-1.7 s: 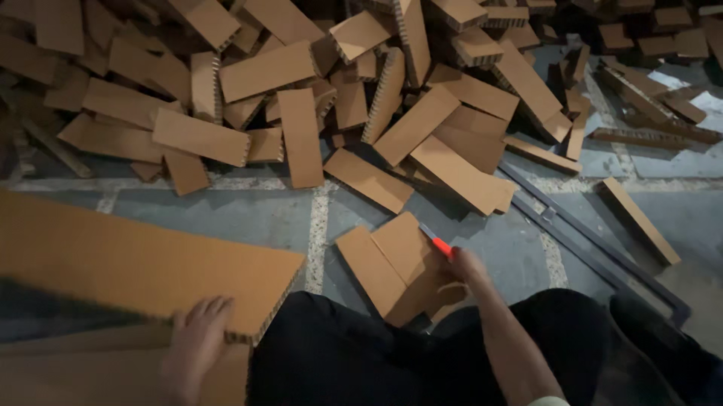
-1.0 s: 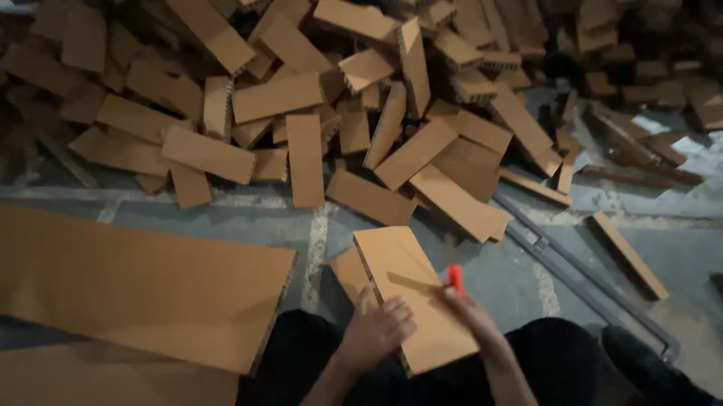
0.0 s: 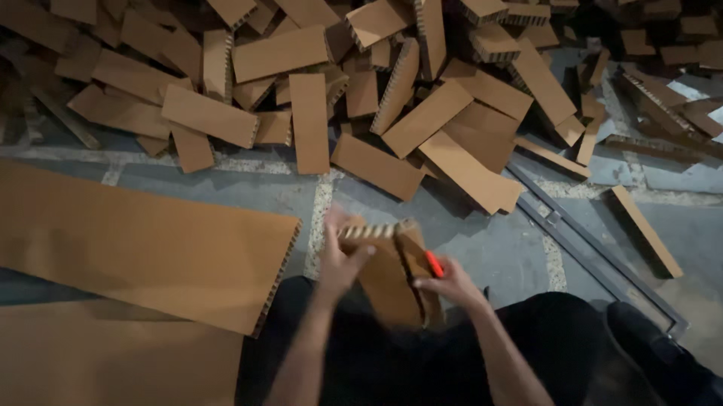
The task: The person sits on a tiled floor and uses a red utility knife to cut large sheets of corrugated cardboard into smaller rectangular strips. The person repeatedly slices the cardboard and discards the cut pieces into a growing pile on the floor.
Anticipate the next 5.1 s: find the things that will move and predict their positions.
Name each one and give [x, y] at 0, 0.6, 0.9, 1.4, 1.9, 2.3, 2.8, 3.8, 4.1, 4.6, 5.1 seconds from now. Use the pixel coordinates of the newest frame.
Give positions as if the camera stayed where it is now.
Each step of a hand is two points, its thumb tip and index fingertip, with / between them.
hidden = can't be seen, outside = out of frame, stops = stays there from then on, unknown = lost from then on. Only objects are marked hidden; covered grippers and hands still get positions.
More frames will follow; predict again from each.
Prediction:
red utility knife: [435, 265] [398, 286] [404, 269] [432, 222] [390, 181] [390, 180] [387, 231] [413, 267] [512, 139] [394, 252] [392, 201]
long honeycomb cardboard sheet: [136, 248] [136, 248] [136, 248] [136, 248] [136, 248] [136, 248] [136, 248] [136, 248] [136, 248] [43, 263] [160, 296]
wide cardboard piece: [387, 274] [346, 219] [358, 204] [369, 196] [365, 193] [366, 191] [362, 192] [359, 314] [408, 22] hidden hidden
narrow cardboard offcut: hidden hidden hidden hidden hidden hidden [385, 179] [361, 183] [361, 183] [361, 183] [363, 177]
rectangular cardboard strip: [371, 262] [378, 264] [383, 250] [378, 246] [378, 246] [378, 246] [378, 246] [378, 246] [378, 246] [371, 240] [384, 247]
left hand: [370, 247]/[357, 223] [339, 221]/[330, 199] [352, 210]/[349, 188] [370, 188]/[365, 164] [367, 180]/[360, 159] [367, 178]/[360, 158] [363, 180]/[357, 160] [240, 302]/[235, 287] [225, 336]/[206, 301] [229, 310]/[221, 284] [334, 321]/[334, 300]
right hand: [417, 279]/[417, 260] [413, 299]/[409, 272] [410, 284]/[413, 262] [428, 246]/[440, 215] [396, 215]/[395, 182] [394, 214]/[393, 181] [397, 257]/[391, 229] [409, 282]/[413, 278] [493, 134]/[479, 141] [390, 263]/[393, 251] [390, 216]/[400, 202]

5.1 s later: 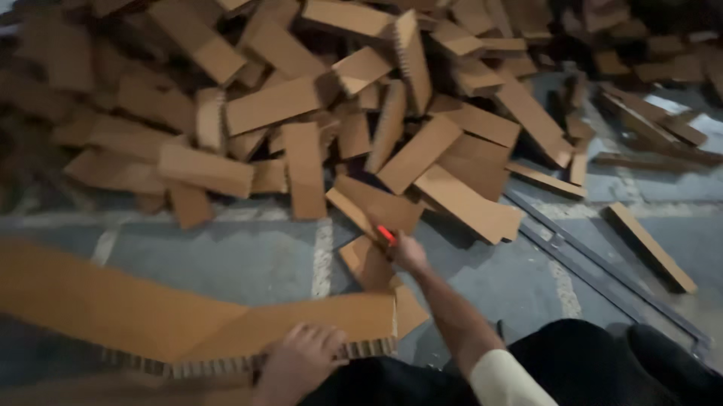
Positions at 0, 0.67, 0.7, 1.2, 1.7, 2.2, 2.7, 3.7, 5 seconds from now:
red utility knife: [386, 236] [432, 284] [431, 281] [453, 273] [472, 251] [453, 249] [458, 230] [428, 222] [415, 273]
long honeycomb cardboard sheet: [181, 327] [189, 287] [187, 283] [214, 273] [211, 265] [193, 300] [164, 317] [246, 266] [240, 270]
narrow cardboard offcut: [356, 214] [534, 184] stops
rectangular cardboard strip: [382, 282] [391, 256] [392, 256] [403, 277] stops
left hand: [335, 359]/[334, 337] [321, 293]/[334, 272] [326, 288]/[338, 267] [359, 237]/[356, 213] [371, 254]/[381, 230] [256, 298]/[261, 289] [259, 288]/[259, 278] [388, 213]/[379, 196] [381, 219]/[372, 202]
right hand: [386, 250]/[394, 236] [426, 277]/[428, 287] [425, 279]/[426, 286] [442, 292]/[457, 266] [452, 264]/[473, 245] [433, 270]/[436, 256] [433, 246]/[438, 237] [430, 253]/[432, 220] [418, 298]/[417, 265]

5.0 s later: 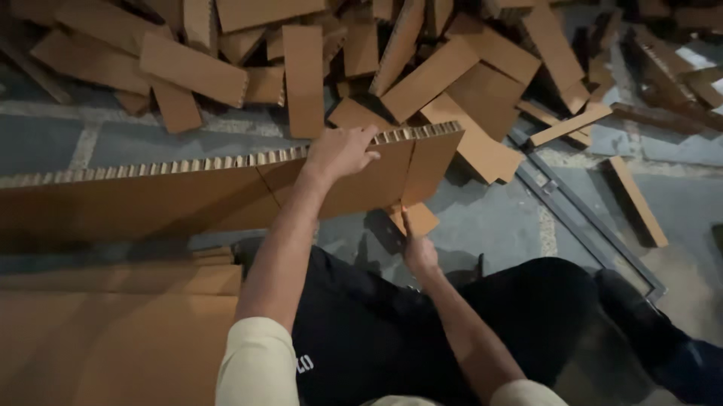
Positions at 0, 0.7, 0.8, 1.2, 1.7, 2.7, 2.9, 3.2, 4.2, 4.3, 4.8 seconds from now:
red utility knife: [404, 214] [400, 215] [399, 216] [465, 190] [419, 157] [403, 215] [433, 211] [454, 176] [407, 170] [401, 193] [451, 196]
long honeycomb cardboard sheet: [215, 197] [208, 199] [201, 197] [183, 194] [213, 189] [201, 193] [190, 194] [193, 195] [213, 190] [211, 190] [179, 192]
rectangular cardboard strip: hidden [430, 167] [427, 165] [511, 55] [540, 27] stops
rectangular cardboard strip: hidden hidden hidden hidden hidden [435, 162] [450, 119] [465, 65] stops
left hand: [377, 154]/[368, 133] [374, 156]/[366, 136] [373, 155]/[363, 134] [355, 166]/[352, 140] [392, 151]/[385, 129] [395, 149]/[384, 130] [373, 157]/[368, 132] [363, 162]/[354, 143] [384, 152]/[374, 133] [383, 152]/[372, 133] [349, 164]/[346, 138]
right hand: [404, 240]/[408, 207] [406, 245]/[404, 217] [403, 243]/[402, 215] [450, 210]/[466, 177] [415, 196]/[427, 158] [413, 240]/[407, 210] [434, 225]/[435, 195] [444, 200]/[466, 166] [408, 205]/[411, 168] [406, 223]/[402, 190] [436, 216]/[447, 188]

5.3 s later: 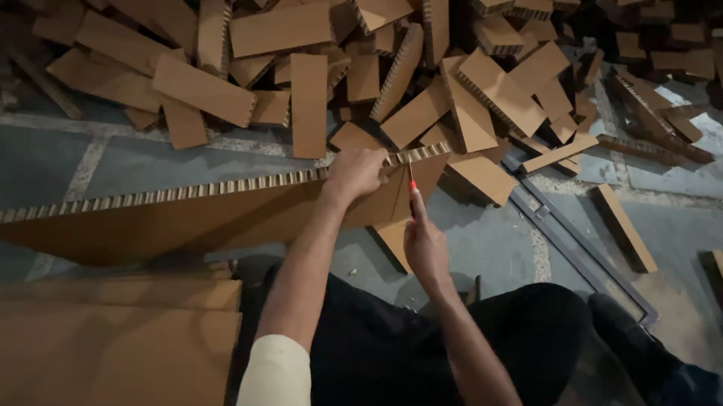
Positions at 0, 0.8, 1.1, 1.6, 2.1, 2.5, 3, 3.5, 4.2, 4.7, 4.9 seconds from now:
red utility knife: [412, 187] [399, 247] [439, 232] [423, 195] [408, 190] [408, 202] [401, 243] [431, 202] [413, 188] [398, 237] [396, 254]
long honeycomb cardboard sheet: [220, 218] [202, 219] [192, 230] [239, 219] [244, 215] [245, 217] [226, 221] [262, 216] [271, 213] [271, 215] [250, 216]
rectangular cardboard strip: hidden [421, 180] [416, 156] [420, 134] stops
rectangular cardboard strip: hidden hidden hidden hidden hidden hidden [425, 187] [493, 41] stops
left hand: [387, 182]/[378, 165] [387, 182]/[380, 163] [363, 196]/[358, 175] [381, 188]/[372, 168] [383, 184]/[374, 166] [387, 185]/[380, 168] [382, 183]/[376, 163] [366, 187]/[363, 168] [383, 185]/[380, 168] stops
right hand: [410, 226]/[420, 188] [406, 270]/[401, 241] [436, 246]/[444, 216] [416, 227]/[432, 193] [409, 227]/[414, 188] [408, 238]/[412, 201] [406, 258]/[405, 232] [426, 229]/[444, 195] [412, 226]/[419, 185] [402, 262]/[402, 228] [403, 279]/[401, 248]

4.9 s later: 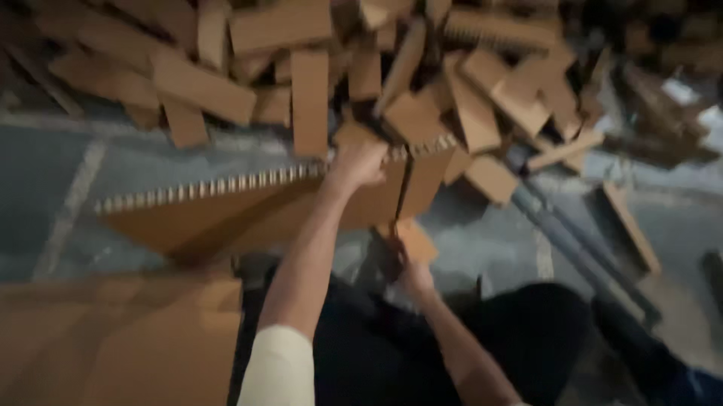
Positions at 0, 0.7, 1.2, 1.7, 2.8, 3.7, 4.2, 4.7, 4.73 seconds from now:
red utility knife: [398, 246] [432, 193] [411, 175] [409, 168] [451, 202] [406, 162] [398, 231] [445, 211] [446, 216]
long honeycomb cardboard sheet: [251, 209] [287, 203] [293, 195] [295, 192] [307, 197] [315, 185] [315, 187] [347, 188] [353, 184]
rectangular cardboard strip: hidden hidden hidden [428, 162] [476, 79] stops
left hand: [382, 178]/[377, 161] [369, 181]/[363, 158] [377, 173]/[372, 152] [378, 171]/[373, 151] [361, 183]/[355, 160] [373, 169]/[366, 149] [371, 173]/[361, 151] [388, 169]/[381, 144] [384, 172]/[378, 148]
right hand: [405, 271]/[403, 239] [426, 224]/[444, 189] [412, 212]/[417, 173] [408, 206]/[414, 165] [441, 229]/[463, 196] [405, 201]/[410, 161] [397, 251]/[397, 221] [438, 227]/[454, 199] [437, 230]/[452, 205]

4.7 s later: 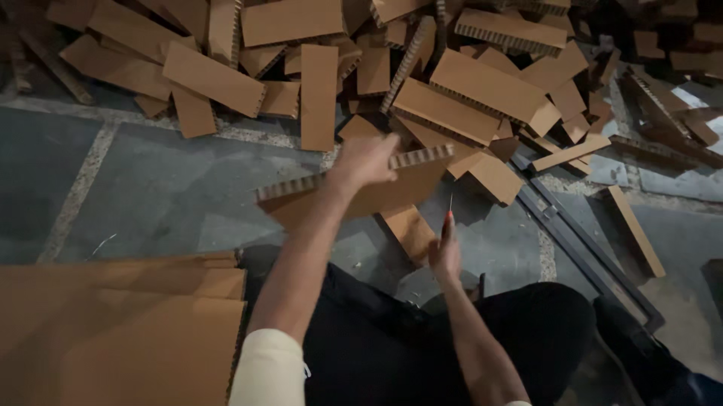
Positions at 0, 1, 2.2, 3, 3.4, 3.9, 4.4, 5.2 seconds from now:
red utility knife: [448, 223] [413, 186] [469, 208] [412, 190] [410, 178] [395, 241] [475, 197] [415, 197]
long honeycomb cardboard sheet: [356, 189] [354, 191] [330, 198] [376, 190] [375, 189] [373, 192] [356, 198] [395, 188]
rectangular cardboard strip: hidden [429, 173] [441, 127] [446, 118] [446, 118] [446, 118] [446, 118] hidden
rectangular cardboard strip: hidden hidden hidden hidden hidden [421, 183] [419, 78] hidden
left hand: [388, 178]/[383, 153] [363, 183]/[359, 161] [362, 186]/[357, 162] [371, 185]/[367, 163] [370, 180]/[368, 160] [368, 179]/[364, 159] [370, 185]/[365, 164] [383, 182]/[384, 162]
right hand: [439, 237]/[455, 212] [409, 220]/[417, 184] [444, 228]/[459, 202] [409, 224]/[420, 187] [410, 214]/[416, 174] [398, 256]/[397, 225] [456, 218]/[484, 188] [414, 226]/[425, 192]

